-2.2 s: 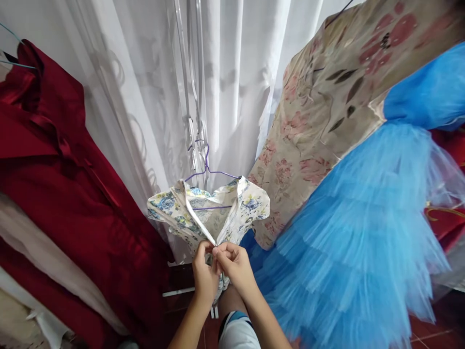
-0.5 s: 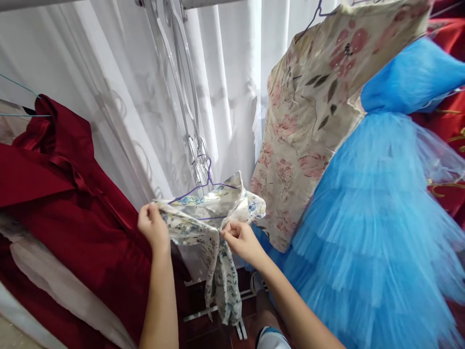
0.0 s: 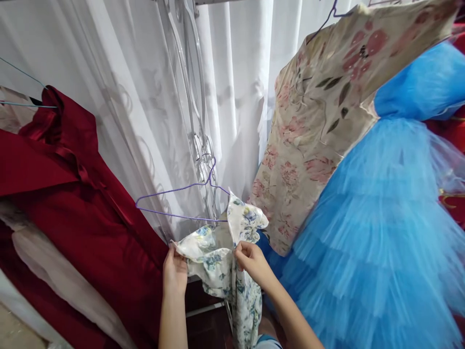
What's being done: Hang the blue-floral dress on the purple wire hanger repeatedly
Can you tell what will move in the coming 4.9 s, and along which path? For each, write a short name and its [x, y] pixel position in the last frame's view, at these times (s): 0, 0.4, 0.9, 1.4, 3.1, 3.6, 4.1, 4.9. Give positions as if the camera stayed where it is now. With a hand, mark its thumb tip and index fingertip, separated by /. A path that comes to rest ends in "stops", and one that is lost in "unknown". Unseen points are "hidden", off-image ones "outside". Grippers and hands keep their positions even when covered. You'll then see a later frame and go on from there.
white blue-floral dress: [231, 267] [216, 300] [244, 286] [227, 246] [155, 277] [189, 266] [213, 258] [214, 253]
purple wire hanger: [200, 197] [200, 197] [200, 197] [200, 197] [149, 203] [176, 196] [204, 190] [204, 190]
right hand: [233, 256]/[237, 262] [210, 270]/[208, 275] [266, 234]/[267, 241] [234, 189]/[232, 192] [279, 278]/[242, 277] unknown

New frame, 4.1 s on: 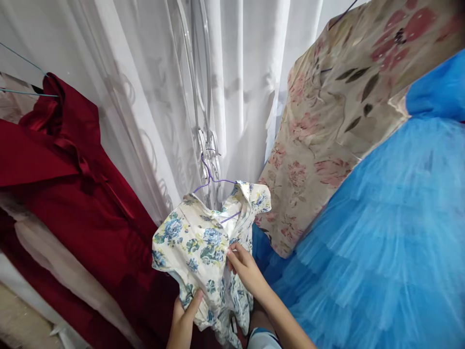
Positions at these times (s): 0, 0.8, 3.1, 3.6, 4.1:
white blue-floral dress: [213, 260] [214, 254] [238, 296] [253, 262] [221, 249]
left hand: [197, 287]/[195, 280] [217, 279]/[217, 276] [225, 282]/[233, 282] [226, 289]/[221, 291] [168, 260]/[165, 254]
right hand: [227, 251]/[228, 257] [209, 273]/[216, 283] [230, 313]/[223, 310] [273, 203]/[275, 207] [235, 194]/[223, 187]

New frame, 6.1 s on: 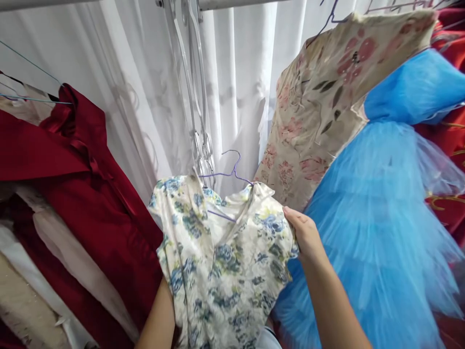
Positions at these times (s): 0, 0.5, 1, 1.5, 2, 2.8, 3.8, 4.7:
white blue-floral dress: [222, 267] [217, 259] [211, 248] [210, 242] [213, 236] [218, 231] [225, 251] [235, 242]
purple wire hanger: [232, 182] [213, 184] stops
left hand: [179, 216]/[196, 214] [201, 268]/[196, 261] [208, 264]/[202, 256] [212, 264]/[206, 255] [223, 262]/[223, 257] [216, 243]/[217, 241] [180, 222]/[186, 218] [210, 240]/[211, 236]
right hand: [281, 211]/[278, 216] [270, 229]/[271, 229] [216, 250]/[220, 255] [222, 248]/[226, 259] [220, 255]/[220, 266] [217, 194]/[215, 203] [227, 231]/[232, 242] [243, 188]/[242, 190]

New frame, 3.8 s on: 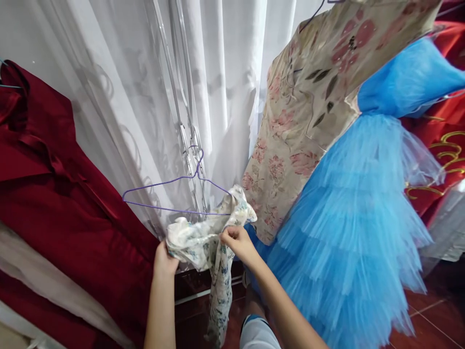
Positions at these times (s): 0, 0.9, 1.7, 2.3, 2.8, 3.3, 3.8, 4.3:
white blue-floral dress: [218, 254] [228, 245] [208, 231] [208, 254] [200, 253] [193, 253] [192, 252] [190, 258]
purple wire hanger: [191, 189] [191, 189] [199, 181] [175, 201] [179, 195] [188, 184] stops
left hand: [168, 226]/[174, 221] [201, 245]/[203, 239] [163, 192]/[154, 173] [174, 190]/[176, 191] unknown
right hand: [220, 233]/[225, 244] [235, 186]/[234, 188] [232, 193]/[231, 192] [275, 245]/[255, 247] [250, 273]/[238, 269] [206, 256]/[212, 267] [204, 248]/[208, 256] [202, 259]/[208, 266]

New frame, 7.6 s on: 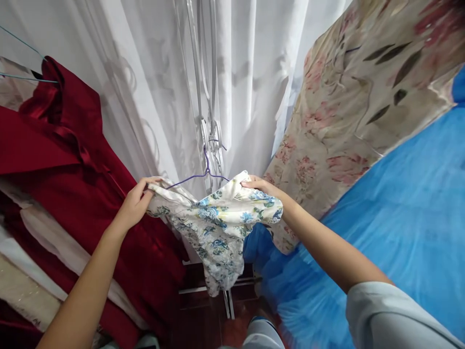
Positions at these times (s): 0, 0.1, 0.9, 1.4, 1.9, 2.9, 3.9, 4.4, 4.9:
white blue-floral dress: [217, 228] [222, 231] [218, 241] [216, 248] [223, 252] [215, 241] [212, 228] [214, 237] [237, 252]
purple wire hanger: [207, 180] [208, 178] hidden hidden [220, 179] stops
left hand: [157, 191]/[160, 183] [171, 189]/[168, 174] unknown
right hand: [240, 185]/[235, 189] [242, 186]/[238, 191] [233, 226]/[227, 212] [292, 214]/[284, 221] [272, 234]/[276, 222] [225, 209]/[228, 225] [218, 208]/[223, 216] [209, 204]/[211, 213] [229, 225]/[233, 232]

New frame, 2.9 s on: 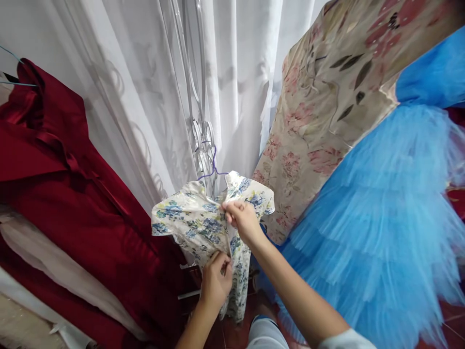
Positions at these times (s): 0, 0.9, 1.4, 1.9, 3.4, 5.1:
white blue-floral dress: [214, 238] [211, 225] [213, 233] [236, 245] [216, 231] [210, 256]
left hand: [227, 264]/[231, 268] [172, 182]/[176, 183] [188, 188]/[191, 189] unknown
right hand: [222, 205]/[226, 220] [215, 206]/[220, 213] [206, 202]/[209, 211] [227, 221]/[231, 228] [240, 184]/[231, 181] [228, 255]/[225, 261]

